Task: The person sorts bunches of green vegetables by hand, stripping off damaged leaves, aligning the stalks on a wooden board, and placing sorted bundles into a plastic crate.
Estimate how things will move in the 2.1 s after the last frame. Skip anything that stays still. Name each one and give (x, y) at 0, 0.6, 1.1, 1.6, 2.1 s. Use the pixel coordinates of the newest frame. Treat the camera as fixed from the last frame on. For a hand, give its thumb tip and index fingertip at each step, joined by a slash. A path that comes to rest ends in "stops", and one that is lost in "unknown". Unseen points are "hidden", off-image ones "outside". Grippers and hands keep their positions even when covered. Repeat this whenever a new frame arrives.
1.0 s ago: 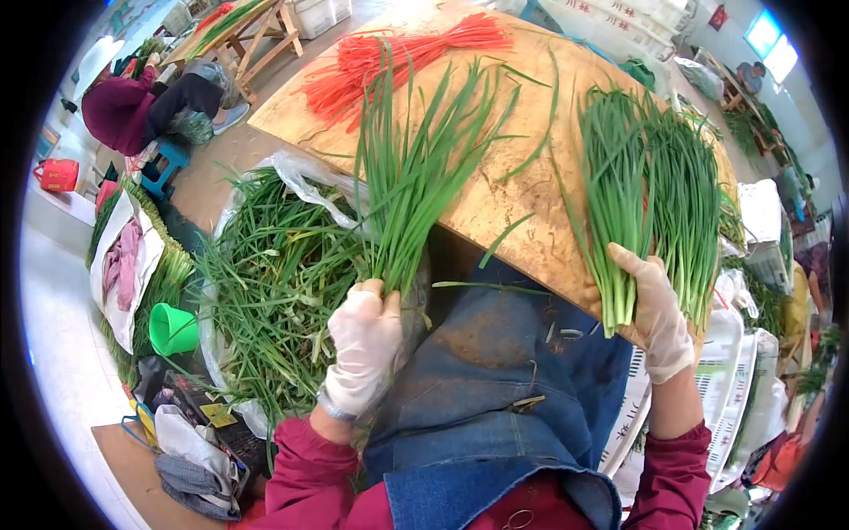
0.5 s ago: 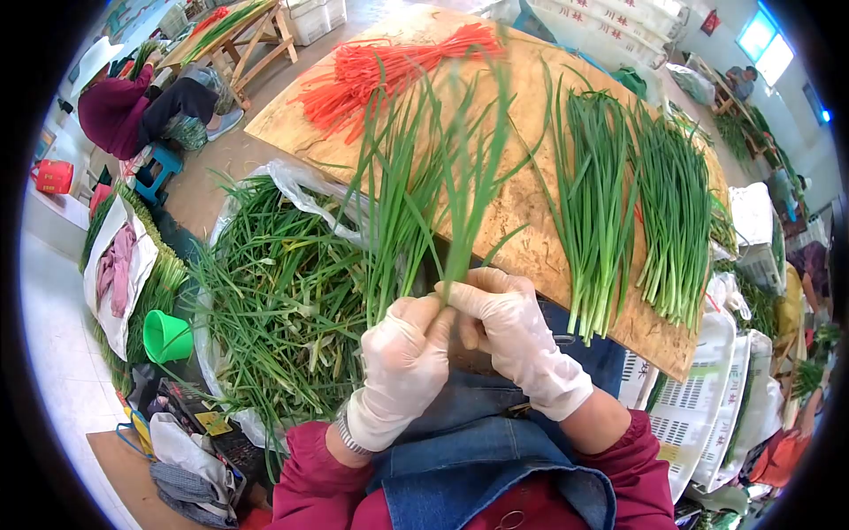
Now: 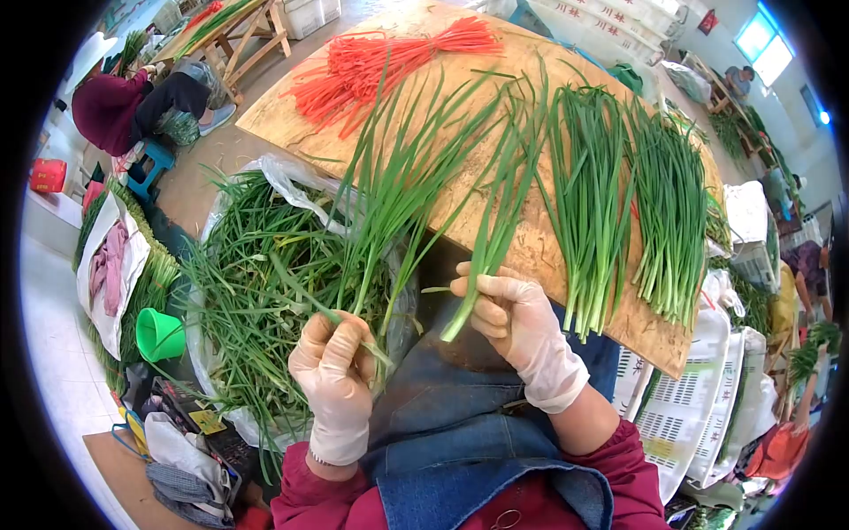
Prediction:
few garlic chive stalks: (496, 232) (500, 251) (514, 255) (486, 244) (516, 235)
single chive leaf: (322, 307) (359, 310) hidden hidden hidden
left hand: (348, 320)/(360, 327) (416, 330)/(419, 326) (342, 347)/(344, 344) (437, 327)/(442, 340) (408, 328)/(421, 341)
right hand: (485, 276)/(463, 268) (484, 288)/(465, 288) (505, 293)/(485, 287) (445, 292)/(443, 289) (454, 303)/(445, 293)

